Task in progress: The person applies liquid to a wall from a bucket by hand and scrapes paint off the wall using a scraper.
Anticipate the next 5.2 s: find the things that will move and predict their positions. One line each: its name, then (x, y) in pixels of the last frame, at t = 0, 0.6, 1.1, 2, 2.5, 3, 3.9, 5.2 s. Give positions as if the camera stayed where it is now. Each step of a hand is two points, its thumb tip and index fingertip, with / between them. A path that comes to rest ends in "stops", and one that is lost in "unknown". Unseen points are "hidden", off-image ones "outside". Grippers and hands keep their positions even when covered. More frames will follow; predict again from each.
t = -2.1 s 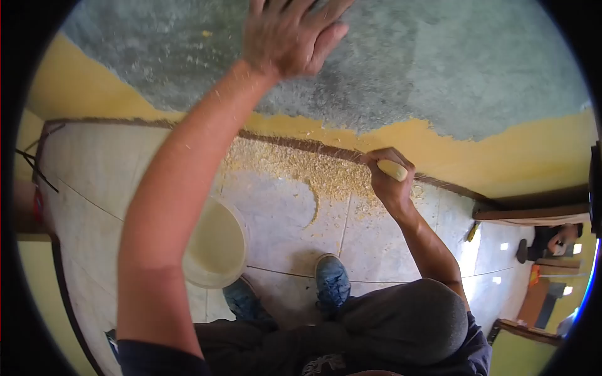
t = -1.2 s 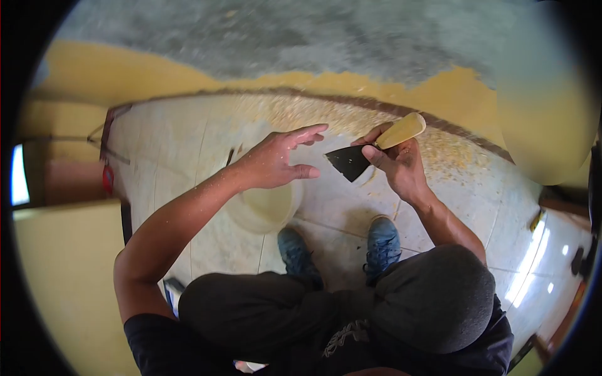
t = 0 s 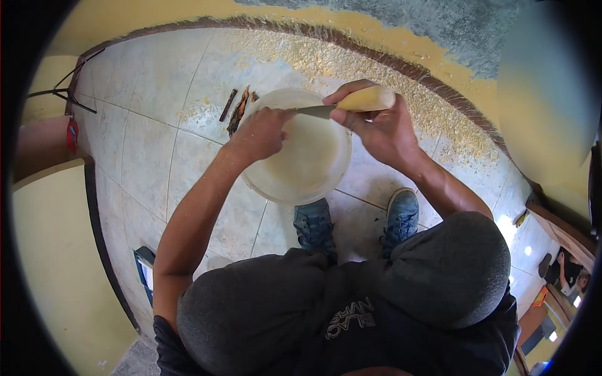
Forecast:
paint scraper with wooden handle: (346, 104) (448, 132) (452, 151) (462, 146) (523, 153) (573, 220) (551, 139) (563, 144)
left hand: (286, 135)/(291, 122) (300, 170)/(299, 168) (302, 169)/(306, 159) (313, 163)/(319, 138) (332, 120)/(346, 85) (512, 116)/(543, 117) unknown
right hand: (331, 116)/(330, 105) (437, 142)/(442, 120) (439, 158)/(445, 139) (449, 140)/(457, 134) (512, 137)/(516, 138) (570, 198)/(573, 212) (543, 121)/(549, 122) (555, 118)/(559, 119)

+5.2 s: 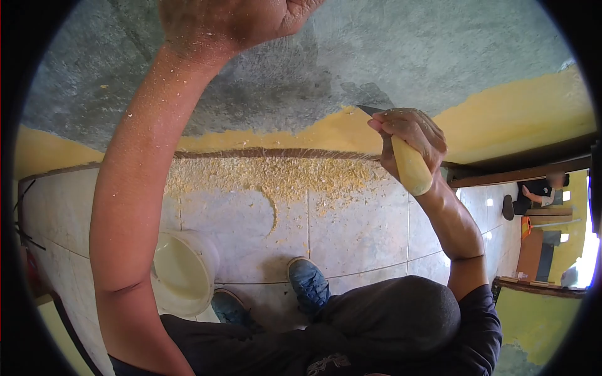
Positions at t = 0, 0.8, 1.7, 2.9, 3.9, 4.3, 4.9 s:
paint scraper with wooden handle: (402, 150) (396, 147) (380, 155) (383, 163) (368, 158) (375, 156) (348, 158)
right hand: (376, 129)/(380, 126) (373, 119)/(378, 126) (356, 138)/(363, 137) (362, 146)/(363, 139) (343, 150)/(345, 142) (351, 136)/(353, 136) (335, 148)/(336, 142)

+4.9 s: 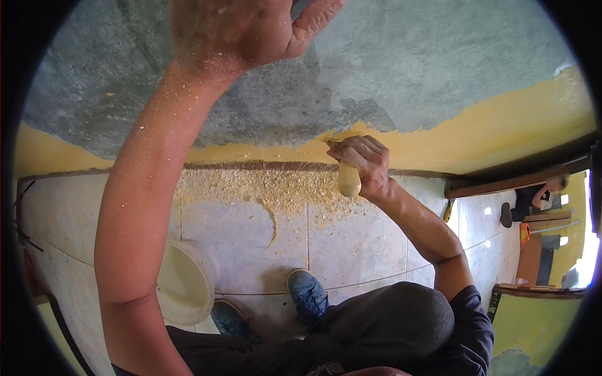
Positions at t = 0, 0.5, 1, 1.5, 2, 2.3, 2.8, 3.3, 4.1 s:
paint scraper with wooden handle: (347, 171) (348, 167) (344, 187) (343, 176) (344, 186) (341, 179) (338, 180) (323, 193) (359, 198)
left hand: outside outside outside (343, 0)/outside (346, 3)/outside outside outside (329, 10)/outside (309, 164)/(338, 139)
right hand: (334, 162)/(336, 156) (332, 159)/(336, 155) (336, 163)/(342, 159) (332, 161)/(334, 157) (330, 166)/(337, 169) (329, 163)/(332, 159) (323, 164)/(324, 162) (319, 181)/(313, 177) (384, 209)/(373, 199)

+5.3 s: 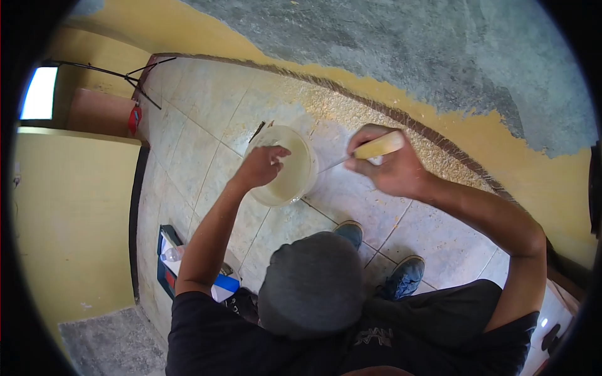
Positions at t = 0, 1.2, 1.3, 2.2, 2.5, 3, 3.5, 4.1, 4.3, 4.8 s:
paint scraper with wooden handle: (363, 152) (276, 112) (295, 80) (459, 93) (447, 111) (446, 103) (467, 111) (478, 121) (476, 122) (474, 106)
left hand: (282, 165)/(288, 153) (298, 121)/(294, 111) (324, 100)/(312, 80) (473, 100)/(482, 102) (457, 103)/(467, 111) (454, 99)/(463, 104) (485, 106)/(493, 113) (488, 113)/(494, 123) (493, 119)/(499, 123) (491, 105)/(501, 109)
right hand: (346, 167)/(354, 155) (389, 118)/(371, 78) (443, 111)/(431, 72) unknown

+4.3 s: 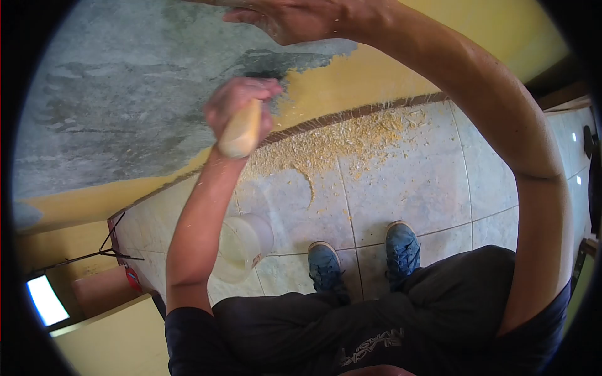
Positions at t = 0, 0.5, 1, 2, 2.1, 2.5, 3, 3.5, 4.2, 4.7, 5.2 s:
paint scraper with wooden handle: (246, 118) (229, 113) (249, 108) (250, 123) (247, 108) (242, 119) (247, 118) (258, 118) (253, 108) stops
left hand: (266, 91)/(265, 91) (254, 85)/(249, 83) (265, 82)/(265, 83) (261, 88)/(267, 94) (258, 85)/(264, 85) (264, 89)/(263, 94) (266, 85)/(266, 90) (268, 86)/(268, 91) (266, 88)/(268, 87) (269, 88)/(272, 86) (270, 87)/(273, 87)
right hand: (226, 23)/(173, 1) (232, 13)/outside (235, 20)/(175, 3) (241, 16)/outside (240, 16)/(183, 0) unknown

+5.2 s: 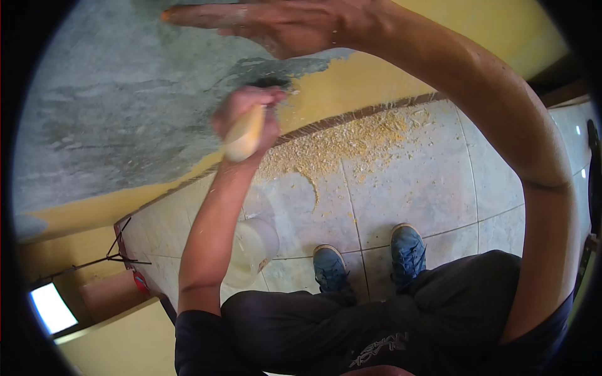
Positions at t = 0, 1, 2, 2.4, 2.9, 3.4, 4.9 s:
paint scraper with wooden handle: (250, 123) (253, 128) (237, 141) (257, 135) (255, 137) (262, 133) (276, 139)
left hand: (267, 95)/(269, 97) (279, 103)/(268, 108) (257, 106)/(251, 112) (263, 114)/(265, 118) (269, 114)/(265, 115) (278, 108)/(275, 114) (276, 118)/(279, 119)
right hand: (230, 37)/(177, 21) (229, 39)/(180, 27) (226, 32)/(170, 26) (224, 41)/(177, 32) (225, 41)/(174, 29) (221, 49)/(167, 29) (228, 36)/(196, 28)

